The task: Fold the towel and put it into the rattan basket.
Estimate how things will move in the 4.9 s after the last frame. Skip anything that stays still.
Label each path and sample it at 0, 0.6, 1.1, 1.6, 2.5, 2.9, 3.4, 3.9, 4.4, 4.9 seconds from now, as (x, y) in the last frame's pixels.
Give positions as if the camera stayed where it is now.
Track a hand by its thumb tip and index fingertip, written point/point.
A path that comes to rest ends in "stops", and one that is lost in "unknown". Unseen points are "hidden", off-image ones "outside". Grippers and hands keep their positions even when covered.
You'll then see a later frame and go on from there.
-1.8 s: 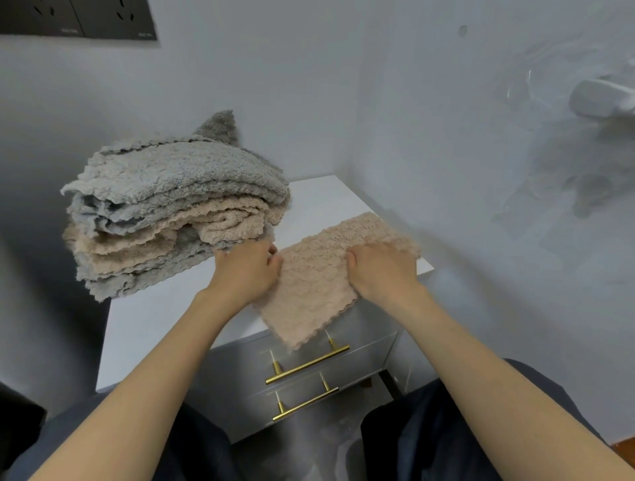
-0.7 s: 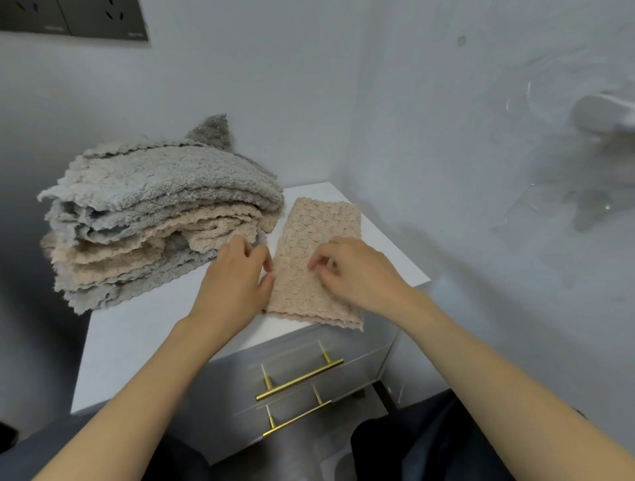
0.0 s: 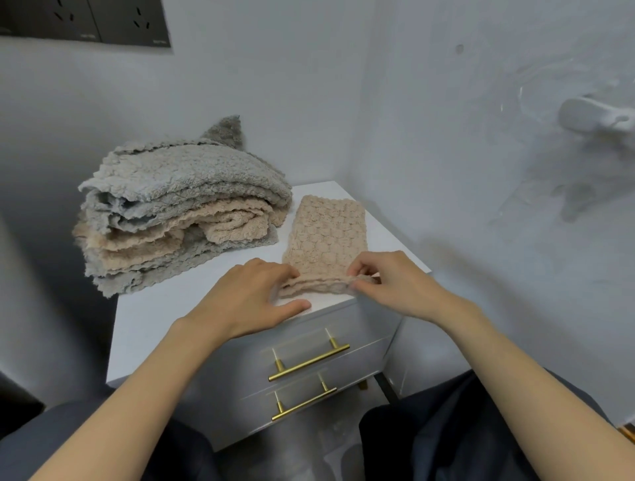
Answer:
beige textured towel: (325, 248) (328, 245) (328, 242) (328, 244) (335, 240) (333, 238) (331, 235) (332, 236) (336, 250) (337, 245)
left hand: (309, 301)/(301, 271) (295, 262)/(262, 285) (298, 261)/(279, 281) (292, 255)/(286, 256) (312, 256)/(305, 266) (312, 255)/(299, 257) (308, 252)/(299, 250) (309, 264)/(312, 246) (307, 254)/(298, 262) (306, 255)/(297, 259)
right hand: (350, 283)/(347, 280) (355, 265)/(354, 270) (314, 288)/(301, 261) (349, 283)/(338, 254) (378, 255)/(377, 264) (379, 241)/(373, 233) (351, 264)/(338, 240) (372, 258)/(350, 243) (370, 249)/(371, 255) (330, 274)/(313, 248)

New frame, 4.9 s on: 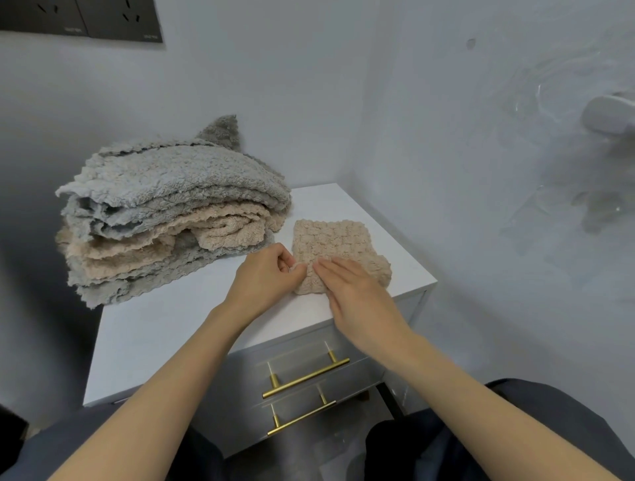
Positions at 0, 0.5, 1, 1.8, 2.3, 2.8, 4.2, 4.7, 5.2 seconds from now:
beige textured towel: (336, 253) (333, 257) (335, 257) (334, 264) (337, 259) (332, 262) (327, 272) (327, 272) (356, 279)
left hand: (304, 264)/(294, 267) (303, 261)/(298, 258) (308, 278)/(314, 255) (303, 254)/(286, 261) (302, 254)/(288, 259) (298, 255)/(307, 251) (309, 255)/(280, 276) (309, 254)/(297, 261) (326, 244)/(321, 242)
right hand: (329, 285)/(312, 256) (362, 286)/(346, 250) (373, 285)/(349, 259) (370, 264)/(362, 249) (328, 287)/(315, 248) (364, 283)/(352, 245) (357, 260)/(364, 272) (355, 256)/(352, 266) (372, 256)/(378, 266)

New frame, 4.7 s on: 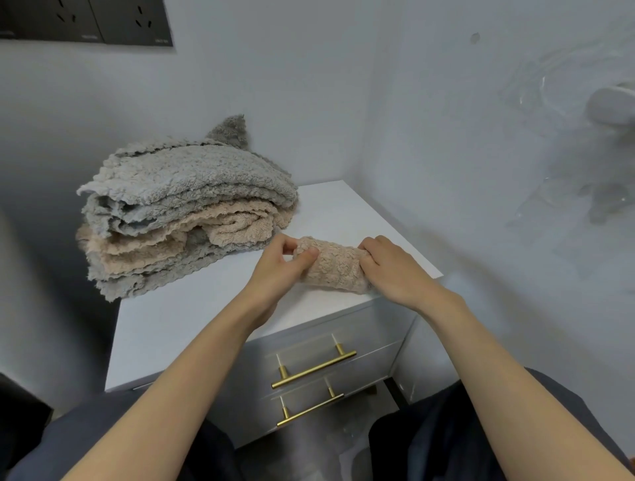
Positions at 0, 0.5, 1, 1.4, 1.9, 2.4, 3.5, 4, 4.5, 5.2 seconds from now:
beige textured towel: (333, 266) (370, 280) (524, 309) outside outside outside outside outside outside hidden
left hand: (316, 249)/(304, 255) (332, 238)/(327, 236) (426, 225)/(415, 226) (556, 327)/(518, 316) outside outside outside outside (558, 423)/(559, 404) (247, 236)/(248, 197)
right hand: (361, 251)/(358, 261) (376, 250)/(383, 259) (471, 274)/(468, 270) (603, 390)/(580, 371) outside outside outside outside outside (365, 251)/(347, 242)

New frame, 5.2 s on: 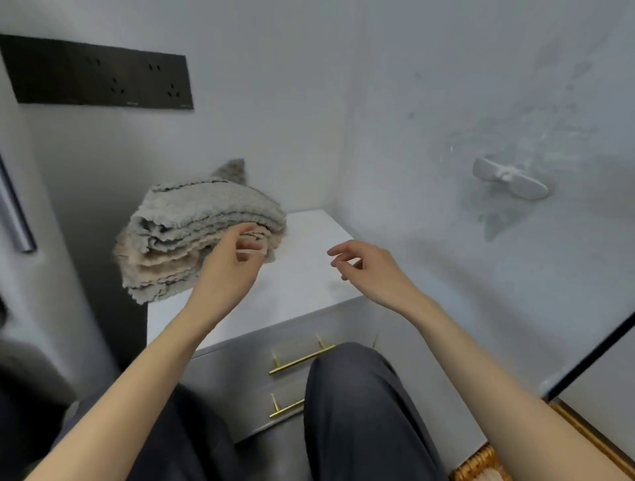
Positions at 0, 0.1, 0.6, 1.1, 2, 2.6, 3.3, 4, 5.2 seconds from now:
gray textured towel: (206, 200) (206, 200) (185, 198) (203, 185) (311, 275) (318, 265) (319, 279) (314, 269) (311, 272)
left hand: (259, 249)/(259, 223) (237, 249)/(234, 220) (203, 258)/(190, 223) (205, 268)/(199, 228) (289, 265)/(267, 248) (289, 282)/(277, 286) (272, 252)/(260, 265) (259, 249)/(249, 253) (247, 261)/(253, 244)
right hand: (340, 260)/(327, 254) (318, 254)/(306, 246) (225, 212)/(211, 194) (246, 178)/(234, 178) (356, 259)/(344, 266) (344, 247)/(349, 251) (357, 264)/(347, 259) (349, 248)/(352, 252) (366, 253)/(364, 240)

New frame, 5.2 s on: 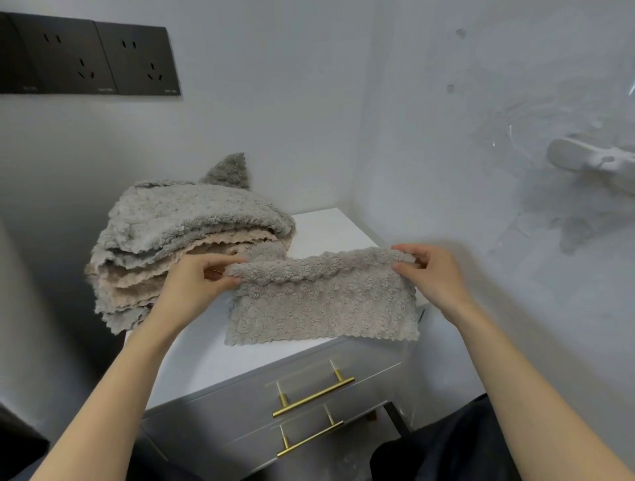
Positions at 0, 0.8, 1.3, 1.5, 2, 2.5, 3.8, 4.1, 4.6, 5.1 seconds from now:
gray textured towel: (322, 296) (323, 304) (318, 307) (317, 306) (317, 303) (317, 306) (319, 306) (326, 305) (323, 307) (335, 281)
left hand: (244, 279)/(250, 257) (238, 264)/(225, 282) (242, 284)/(216, 308) (246, 289)/(220, 307) (236, 274)/(225, 281) (248, 273)/(232, 264) (275, 288)/(265, 271) (293, 279)/(287, 264) (295, 276)/(285, 266) (318, 281)/(303, 261)
right hand: (392, 264)/(389, 248) (386, 248)/(390, 253) (389, 269)/(399, 277) (389, 270)/(401, 283) (397, 263)/(405, 272) (389, 268)/(393, 263) (375, 284)/(375, 265) (381, 291)/(405, 286) (391, 268)/(391, 265) (352, 226)/(343, 208)

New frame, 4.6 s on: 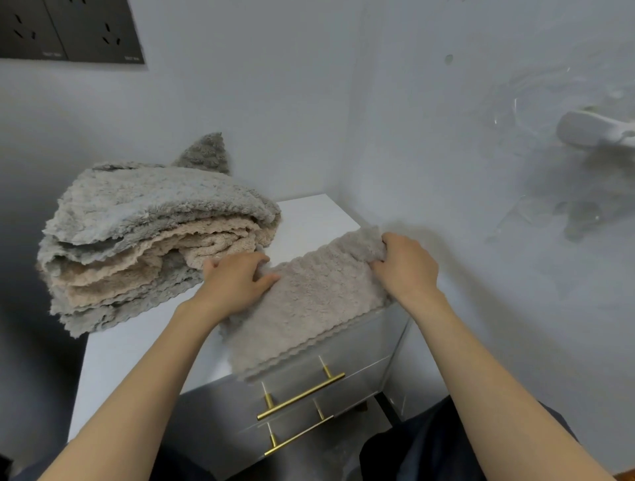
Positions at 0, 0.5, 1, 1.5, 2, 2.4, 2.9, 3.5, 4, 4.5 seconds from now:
gray textured towel: (311, 300) (324, 273) (325, 275) (322, 273) (322, 265) stops
left hand: (280, 268)/(269, 257) (305, 274)/(289, 252) (297, 292)/(308, 285) (295, 317)/(302, 304) (294, 323)/(290, 294) (291, 282)/(262, 314) (292, 285)/(267, 312) (284, 284)/(278, 282) (286, 301)/(299, 280) (292, 278)/(285, 296)
right hand: (383, 257)/(383, 255) (341, 213)/(331, 194) (339, 259)/(329, 258) (347, 346)/(335, 321) (349, 295)/(348, 294) (355, 284)/(361, 288) (313, 310)/(299, 276) (360, 310)/(345, 272) (360, 291)/(349, 289) (366, 273)/(390, 302)

